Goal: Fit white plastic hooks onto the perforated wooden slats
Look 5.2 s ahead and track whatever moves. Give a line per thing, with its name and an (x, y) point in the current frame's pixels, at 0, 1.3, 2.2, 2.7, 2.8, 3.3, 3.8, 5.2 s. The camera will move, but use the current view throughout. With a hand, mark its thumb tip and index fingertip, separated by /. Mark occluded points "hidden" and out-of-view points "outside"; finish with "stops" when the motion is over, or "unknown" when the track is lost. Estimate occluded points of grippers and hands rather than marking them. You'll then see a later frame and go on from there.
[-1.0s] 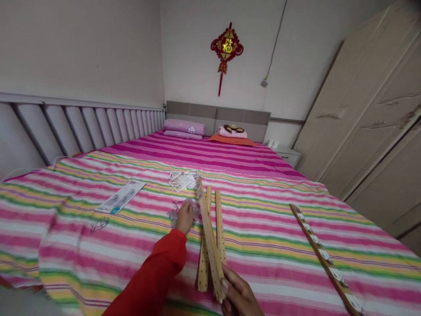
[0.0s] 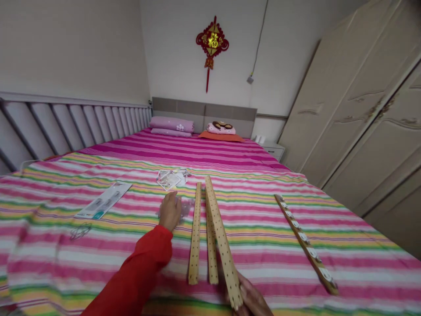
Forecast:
perforated wooden slat: (220, 237) (219, 227) stops
perforated wooden slat: (303, 240) (312, 241) (258, 224) (197, 207) (196, 206) (196, 205) (197, 214) (205, 213)
perforated wooden slat: (196, 232) (198, 220) (204, 227) (203, 237) stops
left hand: (180, 198)/(181, 194) (209, 245)/(205, 229) (207, 235)/(202, 221) (211, 227)/(199, 213) (202, 219)/(197, 211) (187, 200)/(190, 198) (187, 192)/(189, 201) (190, 189)/(188, 190)
right hand: (240, 287)/(230, 271) (333, 276)/(332, 282) (273, 269)/(271, 265) (209, 236)/(203, 229) (205, 235)/(203, 225) (205, 229)/(204, 221) (209, 246)/(204, 236) (219, 250)/(214, 238)

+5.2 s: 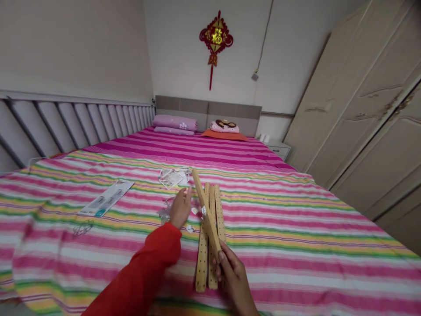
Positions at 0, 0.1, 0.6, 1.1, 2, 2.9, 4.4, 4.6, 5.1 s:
perforated wooden slat: (207, 214) (206, 211) (215, 213) (234, 230) stops
white plastic hook: hidden hidden hidden (190, 227) (190, 227) (196, 232) (258, 315) (258, 309) (252, 289)
left hand: (191, 188)/(190, 189) (202, 201)/(196, 196) (190, 206)/(195, 204) (193, 243)/(195, 241) (193, 243)/(195, 244) (195, 231)/(193, 228) outside/(253, 308) outside/(251, 308) (259, 306)/(248, 300)
right hand: (221, 252)/(215, 239) (217, 248)/(213, 235) (228, 252)/(223, 238) (249, 269)/(239, 258) (242, 265)/(235, 251) (248, 272)/(236, 255) (268, 307)/(260, 300) (268, 302)/(259, 296) (261, 295)/(256, 291)

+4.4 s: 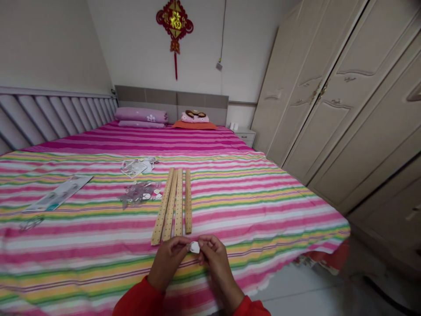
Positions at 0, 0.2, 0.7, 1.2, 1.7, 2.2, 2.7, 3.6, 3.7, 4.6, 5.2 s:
white plastic hook: (195, 248) (195, 244) (193, 234) (190, 225) (189, 224) (189, 223) (189, 224) (189, 223) (189, 223) (186, 219) (186, 219)
left hand: (193, 246)/(191, 245) (193, 245)/(190, 245) (193, 241)/(189, 241) (185, 237)/(185, 229) (185, 234)/(187, 226) (187, 232)/(188, 223) (187, 231)/(188, 222) (186, 231)/(188, 223) (187, 232)/(188, 222) (130, 211)/(148, 236) (153, 213)/(159, 236)
right hand: (199, 239)/(199, 240) (199, 236)/(199, 237) (195, 234)/(196, 235) (192, 220)/(193, 221) (190, 217)/(191, 219) (190, 216)/(192, 220) (191, 217)/(193, 221) (191, 218)/(194, 223) (191, 218)/(194, 223) (225, 203)/(214, 227) (212, 207)/(209, 231)

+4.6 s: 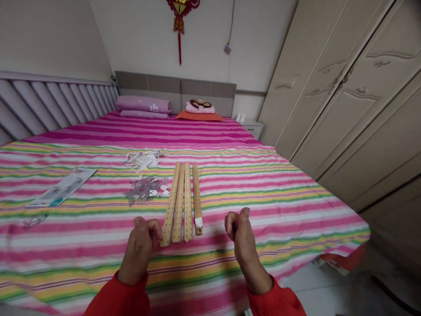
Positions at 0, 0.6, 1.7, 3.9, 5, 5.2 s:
white plastic hook: (165, 193) (165, 193) (165, 193) (158, 197) (196, 205) (199, 208)
left hand: (139, 217)/(159, 242) (162, 215)/(170, 239) (198, 229)/(200, 224) (159, 199)/(159, 196) (193, 209)/(191, 214) (197, 212)/(196, 217)
right hand: (246, 208)/(231, 233) (227, 209)/(223, 235) (204, 227)/(199, 223) (205, 212)/(207, 225) (201, 209)/(201, 212) (201, 206)/(201, 210)

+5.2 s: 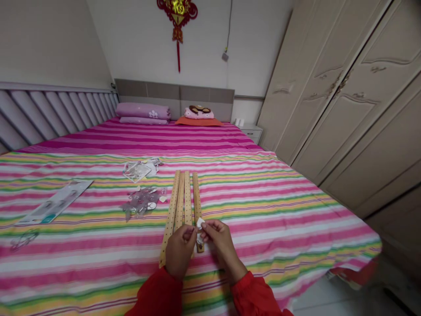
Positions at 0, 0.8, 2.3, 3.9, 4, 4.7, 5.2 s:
white plastic hook: (151, 206) (151, 206) (151, 206) (151, 206) (151, 206) (151, 206) (161, 208)
left hand: (198, 228)/(197, 232) (191, 227)/(197, 221) (192, 229)/(198, 221) (196, 232)/(201, 220) (193, 230)/(198, 220) (146, 207)/(148, 207) (160, 216)/(158, 214)

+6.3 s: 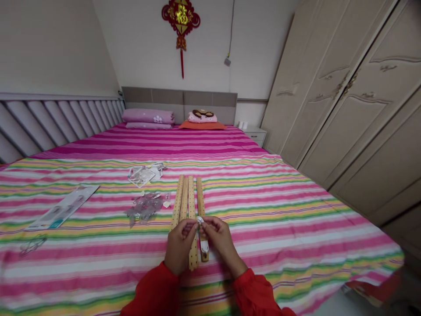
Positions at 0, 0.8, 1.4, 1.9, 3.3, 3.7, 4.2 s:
left hand: (199, 224)/(198, 223) (202, 224)/(202, 224) (203, 222)/(201, 218) (193, 222)/(201, 215) stops
right hand: (201, 223)/(202, 219) (203, 216)/(205, 214) (204, 210)/(205, 210) (203, 207)/(203, 208) stops

